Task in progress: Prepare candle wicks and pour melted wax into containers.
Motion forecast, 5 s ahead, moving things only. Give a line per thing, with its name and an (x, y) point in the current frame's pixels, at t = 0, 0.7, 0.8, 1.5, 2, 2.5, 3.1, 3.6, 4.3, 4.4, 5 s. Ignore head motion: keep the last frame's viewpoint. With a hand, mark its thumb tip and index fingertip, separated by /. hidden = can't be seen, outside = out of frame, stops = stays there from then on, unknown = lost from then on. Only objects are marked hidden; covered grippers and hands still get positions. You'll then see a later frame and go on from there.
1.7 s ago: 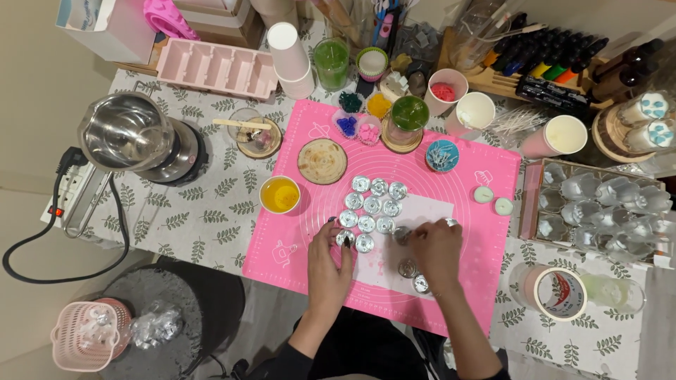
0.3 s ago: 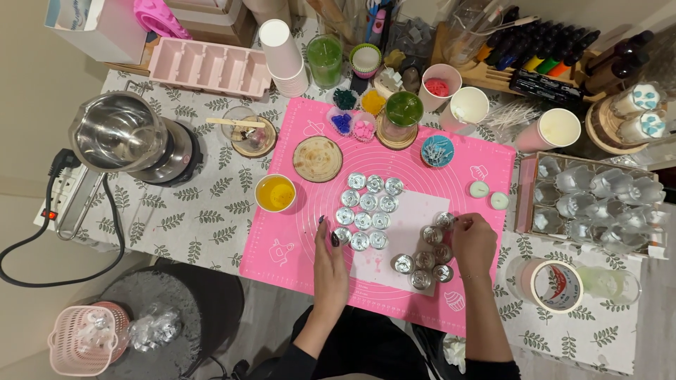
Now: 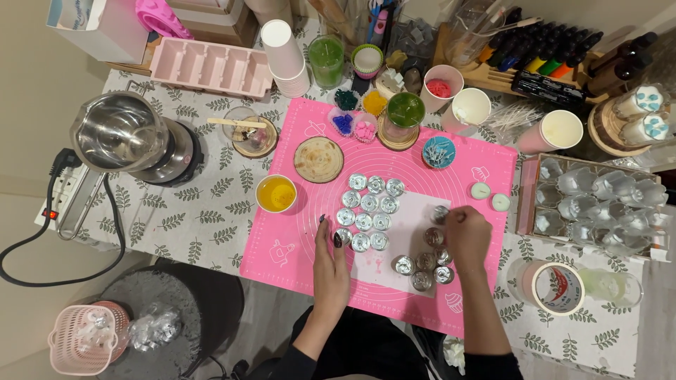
aluminium tealight cup: (440, 215) (413, 194) stops
aluminium tealight cup: (434, 236) (434, 236) (434, 236) (407, 209) stops
aluminium tealight cup: (426, 261) (426, 261) (426, 261) (426, 261) (425, 260) (402, 231) stops
aluminium tealight cup: (376, 185) (376, 185) (376, 185) (376, 185) (376, 185) (376, 185) (376, 185) (376, 185) (376, 185) (376, 185) (389, 179)
aluminium tealight cup: (369, 203) (369, 203) (369, 203) (369, 203) (369, 203) (369, 203) (369, 203) (369, 203) (369, 203) (369, 203) (382, 198)
left hand: (338, 239)/(323, 222) (341, 240)/(325, 223) (342, 241)/(325, 223) (343, 244)/(324, 223) (342, 244)/(323, 224) (348, 247)/(323, 222) (364, 252)/(357, 251) (364, 257)/(352, 238) (345, 252)/(328, 229) (350, 252)/(333, 226) (332, 244)/(320, 225)
right hand: (452, 213)/(453, 214) (445, 222)/(450, 217) (446, 233)/(450, 228) (417, 210)/(421, 211) (428, 255)/(430, 245) (415, 233)/(418, 231) (409, 258)/(413, 259) (416, 253)/(420, 248) (426, 219)/(428, 211) (399, 214)/(398, 204) (387, 195)/(387, 189)

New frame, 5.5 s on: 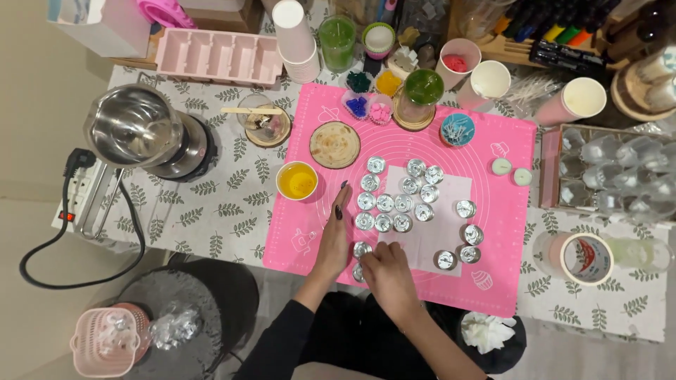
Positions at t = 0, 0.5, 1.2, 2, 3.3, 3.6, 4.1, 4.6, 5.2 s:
left hand: (339, 215)/(345, 190) (348, 219)/(349, 192) (378, 225)/(367, 191) (450, 259)/(433, 223) (320, 205)/(270, 153) (314, 211)/(265, 155) (302, 214)/(261, 156) (295, 214)/(263, 156) (296, 212)/(262, 153)
right hand: (366, 268)/(364, 262) (368, 250)/(371, 242) (428, 213)/(426, 202) (428, 183)/(423, 165) (333, 201)/(331, 160) (308, 203)/(305, 155) (303, 204)/(301, 158) (298, 207)/(298, 158) (298, 203)/(294, 157)

